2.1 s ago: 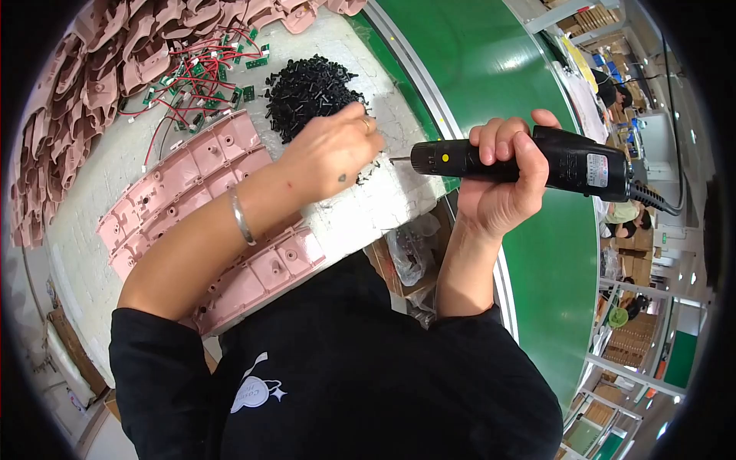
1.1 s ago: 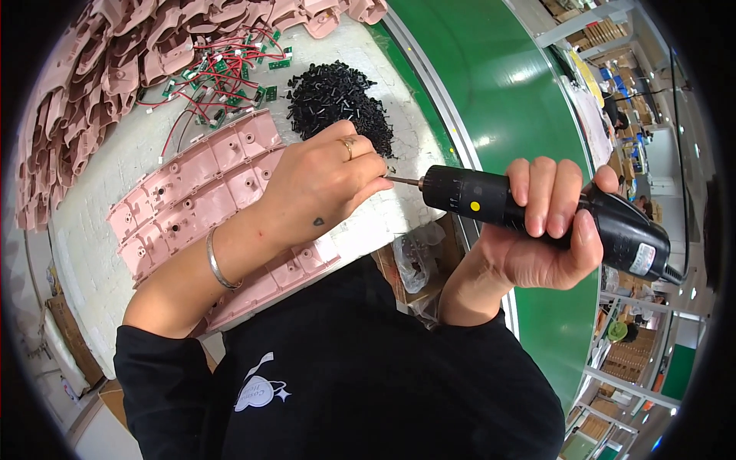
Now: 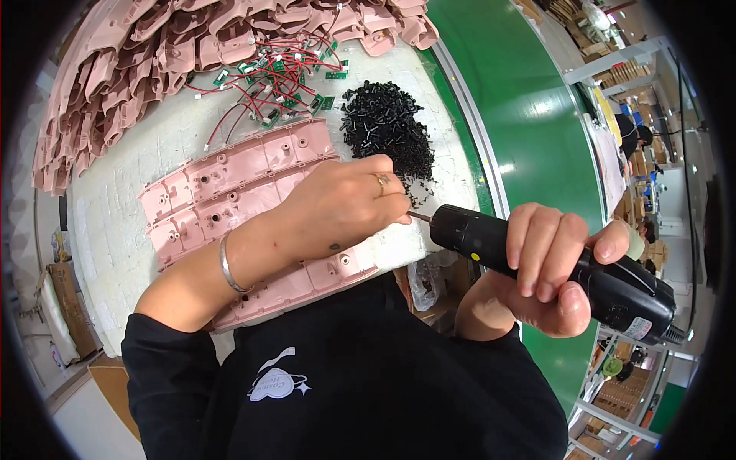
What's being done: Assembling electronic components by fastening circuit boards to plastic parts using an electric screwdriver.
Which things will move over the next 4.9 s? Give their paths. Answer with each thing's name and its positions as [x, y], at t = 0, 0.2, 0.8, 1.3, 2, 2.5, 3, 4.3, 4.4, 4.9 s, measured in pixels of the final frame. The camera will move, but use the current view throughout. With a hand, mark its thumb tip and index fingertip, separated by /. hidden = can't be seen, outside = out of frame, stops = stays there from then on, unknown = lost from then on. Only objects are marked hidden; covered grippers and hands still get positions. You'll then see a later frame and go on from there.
black electric screwdriver: [552, 264] [555, 274] [567, 251] [551, 261] [316, 373] [303, 379] [287, 382] [554, 215] [550, 209] [548, 205]
green circuit board with red wire: hidden hidden hidden [178, 58] [239, 308] [253, 301] [253, 300] [253, 301] [253, 300] [250, 296]
left hand: [392, 219]/[388, 208] [403, 220]/[404, 203] [314, 77]/[312, 64] [181, 65]/[178, 43] [248, 321]/[238, 308] [258, 309]/[251, 301] [250, 318]/[248, 311] [273, 319]/[248, 284] [285, 313]/[263, 264] [279, 307]/[261, 258]
right hand: [562, 303]/[607, 250] [571, 318]/[630, 270] [571, 260]/[606, 215] [560, 271]/[597, 218] [332, 430]/[350, 415] [313, 444]/[305, 431] [298, 440]/[287, 429] [546, 193]/[566, 161] [545, 187]/[561, 158] [546, 186]/[560, 157]

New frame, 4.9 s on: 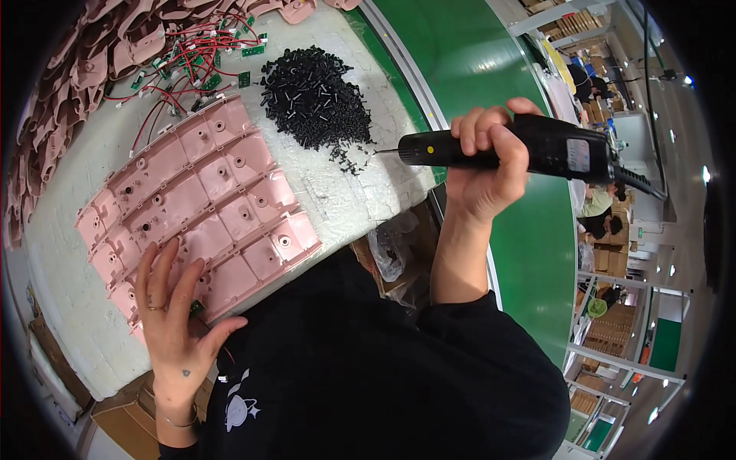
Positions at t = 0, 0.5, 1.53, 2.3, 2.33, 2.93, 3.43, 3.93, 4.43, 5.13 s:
black electric screwdriver: [506, 148] [545, 230] [535, 289] [576, 311] [584, 321] [188, 423] [169, 434] [154, 427] [168, 425] [180, 427]
left hand: [228, 313]/[196, 265] [321, 194]/[335, 170] [294, 218]/[295, 200] [191, 269]/[194, 255] [187, 273]/[189, 260] [198, 324]/[190, 322] [203, 319]/[196, 316] [202, 317]/[192, 308] [198, 321]/[185, 314] [211, 332]/[176, 302]
right hand: [500, 128]/[513, 94] [588, 255]/[638, 175] [583, 350]/[657, 296] [446, 415]/[560, 313] [440, 426]/[559, 354] [222, 441]/[174, 441] [193, 446]/[169, 443] [180, 453]/[143, 445] outside outside

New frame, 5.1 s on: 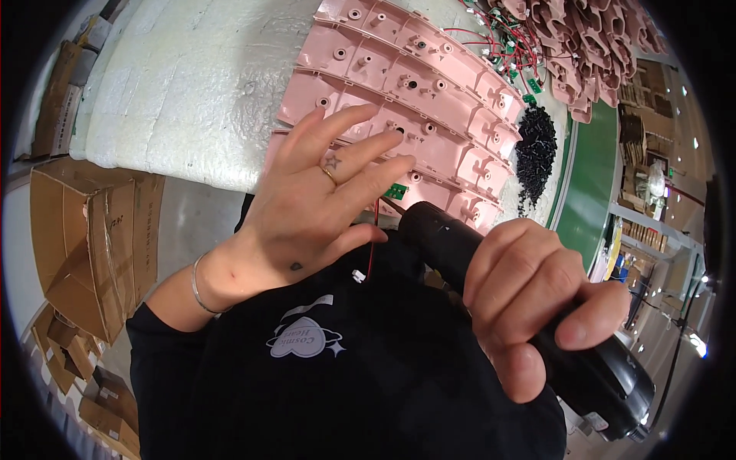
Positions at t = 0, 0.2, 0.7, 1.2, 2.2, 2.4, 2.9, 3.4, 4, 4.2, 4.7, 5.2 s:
black electric screwdriver: [529, 308] [526, 306] [503, 316] [588, 297] [612, 286] [619, 297] [619, 304] [618, 292] [618, 297] [618, 293] [618, 291] [610, 269]
green circuit board with red wire: hidden hidden hidden hidden hidden hidden hidden hidden hidden [586, 23] [579, 26] [412, 134]
left hand: [372, 220]/[402, 166] [362, 222]/[395, 165] [356, 211]/[388, 170] [343, 206]/[361, 162] [508, 197]/[532, 180] [532, 211]/[545, 202] [522, 208]/[532, 201] [542, 91]/[541, 95] [551, 60]/[556, 56] [579, 17]/[582, 12] [581, 31]/[576, 17] [394, 142]/[402, 132]
right hand: [500, 379]/[577, 344] [498, 356]/[573, 328] [440, 366]/[516, 339] [589, 377]/[645, 342] [625, 288]/[644, 274] [628, 314]/[650, 303] [620, 332]/[646, 323] [627, 309]/[649, 303] [620, 309]/[640, 299] [621, 301]/[641, 291] [625, 301]/[648, 289] [618, 291]/[652, 270]

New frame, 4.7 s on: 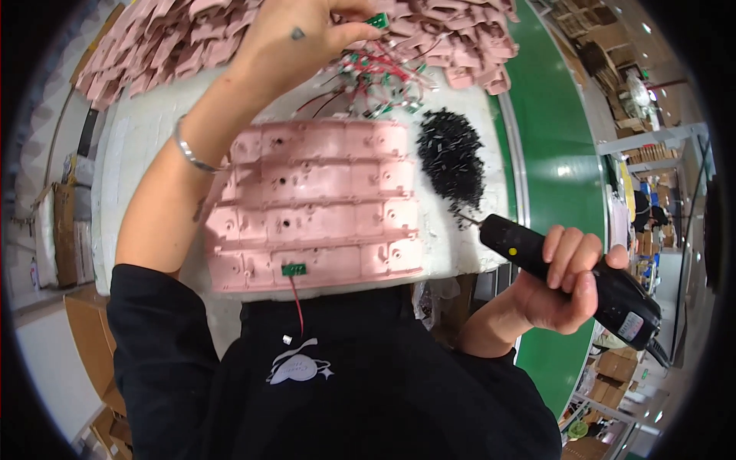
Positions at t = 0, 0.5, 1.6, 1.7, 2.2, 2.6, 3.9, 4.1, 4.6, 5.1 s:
black electric screwdriver: [573, 276] [490, 279] [334, 284] [321, 288] [301, 294] [378, 297] [443, 317] [446, 316] [460, 322] [439, 326]
green circuit board with red wire: [375, 22] [296, 222] [309, 222] [309, 223] [310, 223] [300, 221] stops
left hand: [380, 24]/[373, 12] [286, 232]/[288, 222] [291, 235]/[291, 225] [291, 235]/[291, 226] [291, 234]/[293, 223] [230, 174]/[270, 165] [296, 257]/[293, 242] [302, 267]/[294, 248] [303, 291]/[291, 265] [311, 281]/[306, 250]
right hand: [587, 283]/[620, 252] [509, 303]/[566, 252] [328, 310]/[358, 264] [308, 317]/[342, 278] [280, 311]/[300, 285] [412, 407]/[483, 366] [513, 432]/[603, 366] [517, 436]/[610, 365] [541, 438]/[608, 362] [492, 440]/[573, 383]

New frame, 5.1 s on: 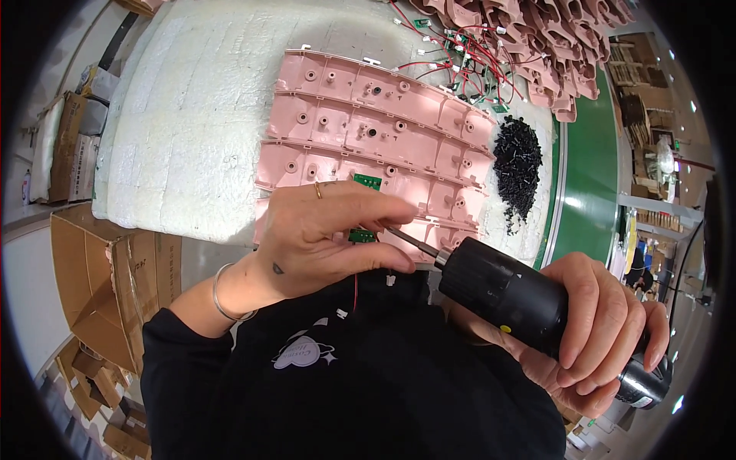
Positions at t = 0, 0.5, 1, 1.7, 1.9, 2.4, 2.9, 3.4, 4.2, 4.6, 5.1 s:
black electric screwdriver: [554, 317] [533, 299] [533, 285] [554, 301] [554, 301] [532, 316] [493, 247] [460, 252] [600, 269] [596, 269] [603, 297]
small black screw: hidden [334, 195] [352, 204] [382, 211] [385, 210] [372, 219] hidden hidden hidden hidden hidden
left hand: [396, 252]/[404, 218] [314, 129]/[385, 140] [336, 137]/[403, 157] [369, 218]/[381, 204] [367, 217]/[380, 207] [363, 224]/[382, 208] [341, 184]/[351, 169] [339, 188]/[354, 169] [328, 185]/[342, 161] [364, 196]/[380, 171] [476, 231]/[501, 225]
right hand: [595, 405]/[641, 363] [579, 390]/[640, 330] [581, 366]/[645, 303] [613, 390]/[659, 341] [607, 392]/[655, 343] [558, 423]/[625, 380] [474, 275]/[545, 216] [389, 276]/[462, 243] [602, 252]/[618, 237] [599, 252]/[611, 242] [634, 326]/[656, 297]

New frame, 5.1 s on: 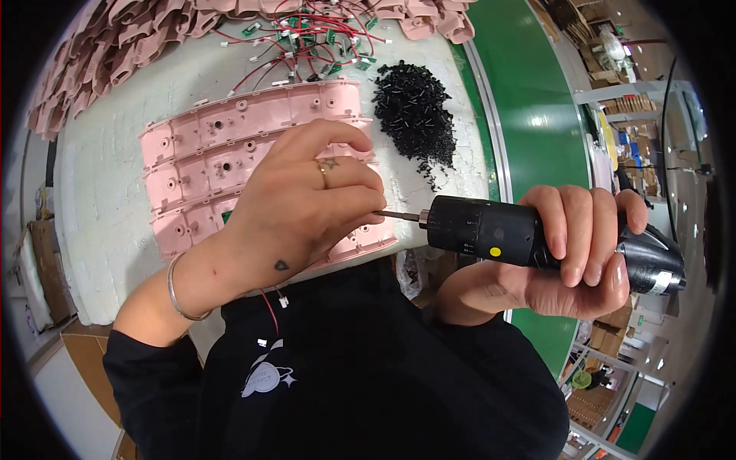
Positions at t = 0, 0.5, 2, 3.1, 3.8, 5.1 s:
black electric screwdriver: [552, 242] [488, 303] [178, 327] [553, 196] [582, 211] [577, 216]
left hand: [358, 216]/[378, 198] [326, 231]/[331, 215] [226, 210]/[222, 185] [305, 192]/[313, 164] [442, 170]/[438, 152] outside
right hand: [618, 271]/[644, 215] [512, 395]/[577, 362] [183, 334]/[166, 313] [558, 184]/[574, 148] [603, 229]/[628, 201] [587, 219]/[606, 189]

